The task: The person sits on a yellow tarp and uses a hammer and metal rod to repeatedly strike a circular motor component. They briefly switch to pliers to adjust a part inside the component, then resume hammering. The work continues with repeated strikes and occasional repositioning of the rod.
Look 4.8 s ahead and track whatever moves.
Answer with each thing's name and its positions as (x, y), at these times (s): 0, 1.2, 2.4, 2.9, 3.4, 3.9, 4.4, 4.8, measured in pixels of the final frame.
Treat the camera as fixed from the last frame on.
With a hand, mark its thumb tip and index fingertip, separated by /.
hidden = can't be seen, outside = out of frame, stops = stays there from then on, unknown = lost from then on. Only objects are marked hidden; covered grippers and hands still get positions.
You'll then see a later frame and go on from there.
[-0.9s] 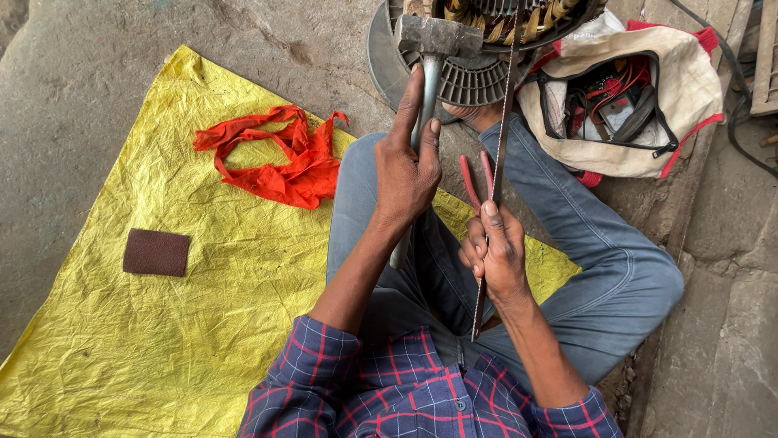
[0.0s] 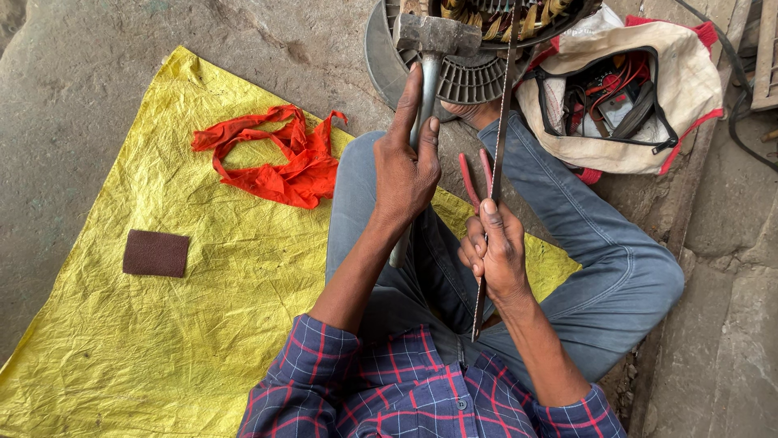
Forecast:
metal-handled hammer: (422, 122) (421, 121) (453, 76) (474, 73) (433, 112) (410, 117) (461, 68) (472, 72)
long hacksaw blade: (498, 168) (499, 168) (506, 150) (506, 159) (488, 180) (504, 157) (498, 151) (495, 143)
left hand: (434, 122)/(415, 68) (432, 122)/(412, 67) (454, 104)/(449, 33) (475, 95)/(482, 26) (438, 126)/(422, 61) (412, 141)/(385, 87) (466, 98)/(445, 36) (475, 109)/(457, 49)
right hand: (491, 201)/(476, 221) (492, 200)/(475, 218) (493, 203)/(476, 218) (495, 196)/(475, 212) (479, 233)/(469, 215) (492, 208)/(472, 215) (490, 196)/(483, 218) (488, 183)/(476, 202)

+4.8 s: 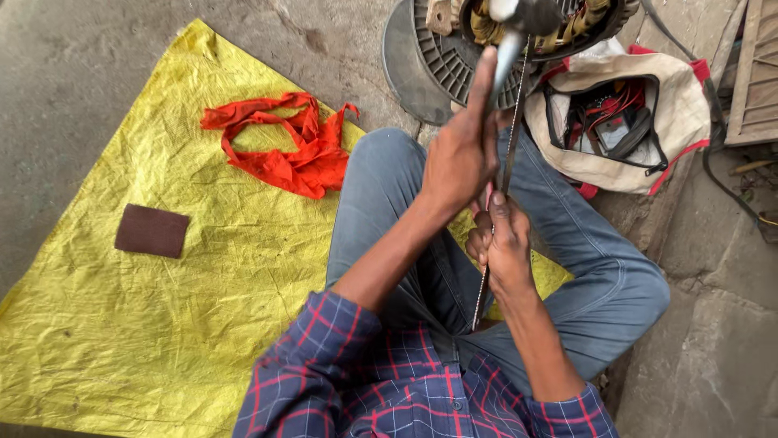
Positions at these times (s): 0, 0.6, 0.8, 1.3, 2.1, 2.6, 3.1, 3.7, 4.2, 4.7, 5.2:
metal-handled hammer: (496, 88) (449, 145) (444, 179) (372, 193) (303, 131) stops
long hacksaw blade: (509, 158) (504, 165) (506, 177) (529, 200) hidden hidden (507, 210) stops
ribbed motor stator with windings: (541, 18) (541, 18) (541, 18) (541, 18) (541, 18) (541, 18) (541, 18) outside outside outside outside
left hand: (492, 124)/(481, 65) (455, 155)/(436, 107) (452, 174)/(433, 129) (385, 179)/(371, 146) unknown
right hand: (501, 197)/(486, 215) (498, 208)/(488, 226) (505, 234)/(498, 248) (569, 71)/(559, 88) outside outside outside (674, 29)/(672, 12) outside outside outside

